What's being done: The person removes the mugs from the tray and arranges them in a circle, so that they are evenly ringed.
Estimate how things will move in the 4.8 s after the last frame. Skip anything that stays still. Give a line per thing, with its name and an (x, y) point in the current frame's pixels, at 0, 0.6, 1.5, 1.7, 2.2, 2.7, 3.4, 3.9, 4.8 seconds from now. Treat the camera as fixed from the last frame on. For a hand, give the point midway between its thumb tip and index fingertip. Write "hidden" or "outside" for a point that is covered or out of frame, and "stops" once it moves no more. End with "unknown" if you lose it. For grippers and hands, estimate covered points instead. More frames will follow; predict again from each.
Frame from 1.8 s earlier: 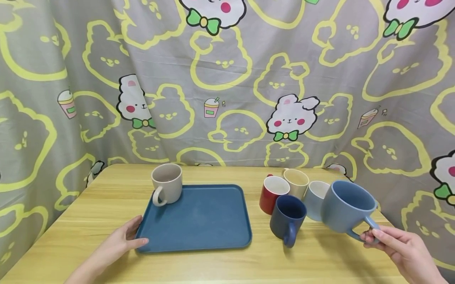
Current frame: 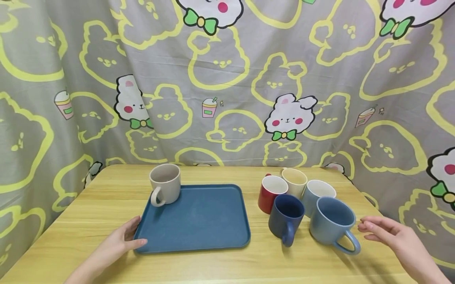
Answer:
large beige-grey mug: (166, 184) (166, 184) (166, 184) (166, 184) (166, 184) (165, 183) (179, 184) (194, 176) (288, 176)
right hand: (364, 224) (311, 183) (202, 176) (183, 183) (158, 196) (154, 201) (180, 192) (202, 188) (310, 201)

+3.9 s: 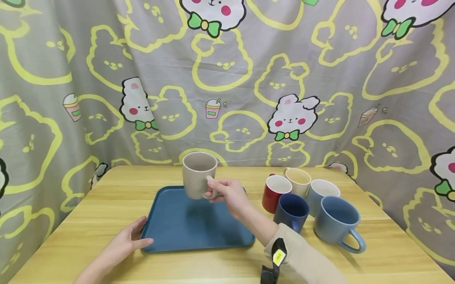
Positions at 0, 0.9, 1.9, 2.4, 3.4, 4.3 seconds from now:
large beige-grey mug: (199, 175) (292, 175) (333, 231) (324, 241) (316, 235) (315, 231)
right hand: (207, 187) (315, 199) (362, 265) (344, 273) (339, 266) (340, 252)

